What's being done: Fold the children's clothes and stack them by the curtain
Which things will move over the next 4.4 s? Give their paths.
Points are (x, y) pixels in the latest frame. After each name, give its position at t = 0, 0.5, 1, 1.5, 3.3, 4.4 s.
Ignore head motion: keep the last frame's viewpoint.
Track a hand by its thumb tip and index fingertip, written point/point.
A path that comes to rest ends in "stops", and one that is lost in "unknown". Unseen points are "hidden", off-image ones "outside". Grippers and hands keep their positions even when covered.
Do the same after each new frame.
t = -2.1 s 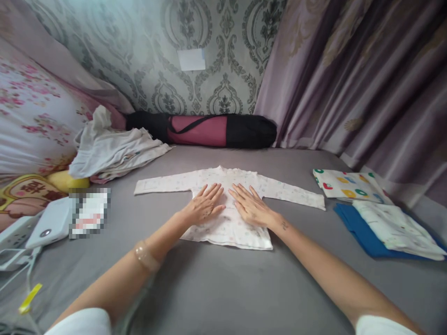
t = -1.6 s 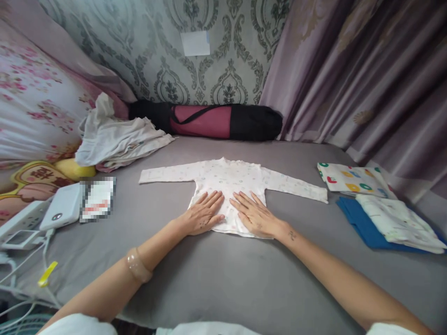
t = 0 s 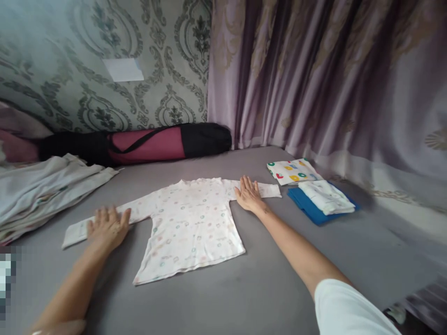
white patterned long-sleeved child's shirt: (191, 223) (191, 223) (191, 223) (204, 220) (199, 221) (199, 221)
right hand: (235, 188)/(241, 180) (256, 187)/(267, 183) (270, 185)/(273, 182) (258, 176)/(261, 173) (214, 199)/(207, 198) (220, 190)/(220, 181)

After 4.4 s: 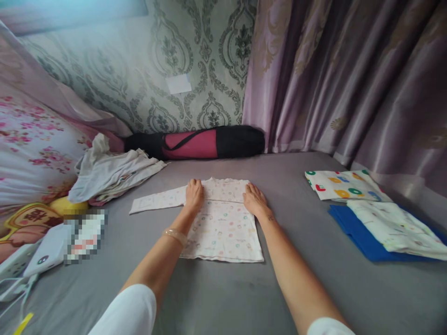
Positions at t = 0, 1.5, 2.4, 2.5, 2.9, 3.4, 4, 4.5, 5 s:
white patterned long-sleeved child's shirt: (222, 219) (222, 219) (222, 219) (222, 219) (221, 218) (213, 219) (204, 216) (222, 219) (222, 219)
left hand: (203, 187)/(203, 183) (213, 194)/(203, 187) (135, 204)/(130, 209) (137, 204)/(132, 209) (140, 204)/(136, 206) (138, 194)/(134, 196) (144, 176)/(142, 175) (186, 183)/(190, 174) (195, 194)/(194, 184)
right hand: (246, 193)/(247, 185) (238, 195)/(243, 186) (236, 193)/(240, 186) (236, 194)/(240, 186) (237, 195)/(240, 187) (198, 194)/(199, 187) (190, 192)/(192, 185) (224, 178)/(215, 184) unknown

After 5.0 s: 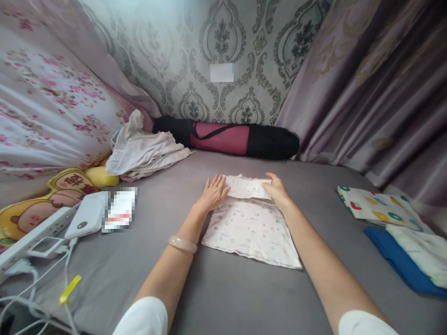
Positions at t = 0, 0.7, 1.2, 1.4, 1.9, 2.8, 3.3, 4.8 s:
left hand: (229, 188)/(225, 178) (230, 194)/(228, 185) (238, 190)/(236, 181) (237, 191)/(234, 182) (242, 189)/(237, 179) (243, 191)/(236, 181) (238, 189)/(233, 180) (213, 254)/(214, 240)

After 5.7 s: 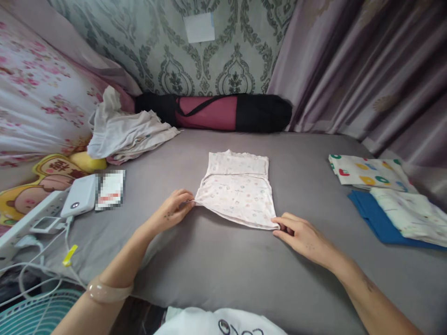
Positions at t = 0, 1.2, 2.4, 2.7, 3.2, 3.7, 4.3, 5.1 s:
white patterned long-sleeved child's shirt: (237, 189) (238, 168) stops
left hand: (196, 204)/(197, 206) (210, 150)/(211, 149) (211, 174)/(205, 179) (213, 173)/(206, 178) (209, 162)/(207, 157) (231, 163)/(230, 154) (224, 162)/(218, 155) (232, 165)/(227, 156)
right hand: (276, 231)/(270, 227) (273, 154)/(271, 154) (267, 182)/(272, 188) (262, 180)/(268, 188) (272, 167)/(270, 168) (233, 164)/(233, 155) (250, 164)/(255, 156) (250, 165)/(255, 157)

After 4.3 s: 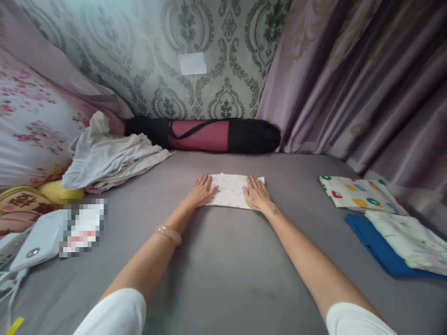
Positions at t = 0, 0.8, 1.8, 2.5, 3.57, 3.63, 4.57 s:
white patterned long-sleeved child's shirt: (231, 191) (231, 191) (231, 191) (231, 191) (233, 190) (233, 190) (245, 218)
left hand: (217, 186)/(211, 177) (225, 189)/(220, 179) (225, 178)/(219, 167) (220, 186)/(216, 178) (208, 188)/(204, 191) (207, 188)/(203, 189) (219, 213)/(224, 206)
right hand: (244, 187)/(248, 178) (244, 189)/(248, 179) (233, 185)/(234, 173) (226, 189)/(227, 179) (260, 192)/(259, 192) (261, 193)/(261, 194) (274, 217)/(270, 216)

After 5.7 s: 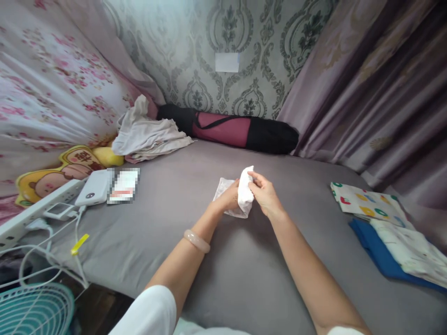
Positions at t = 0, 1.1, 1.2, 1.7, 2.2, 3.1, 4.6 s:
white patterned long-sleeved child's shirt: (238, 196) (230, 196) (230, 195) (232, 195) (232, 195) (231, 195) (250, 187)
right hand: (248, 183)/(246, 172) (243, 181)/(242, 171) (236, 183)/(238, 172) (226, 190)/(232, 180) (212, 189)/(220, 178) (245, 184)/(247, 186) (254, 185)/(255, 180)

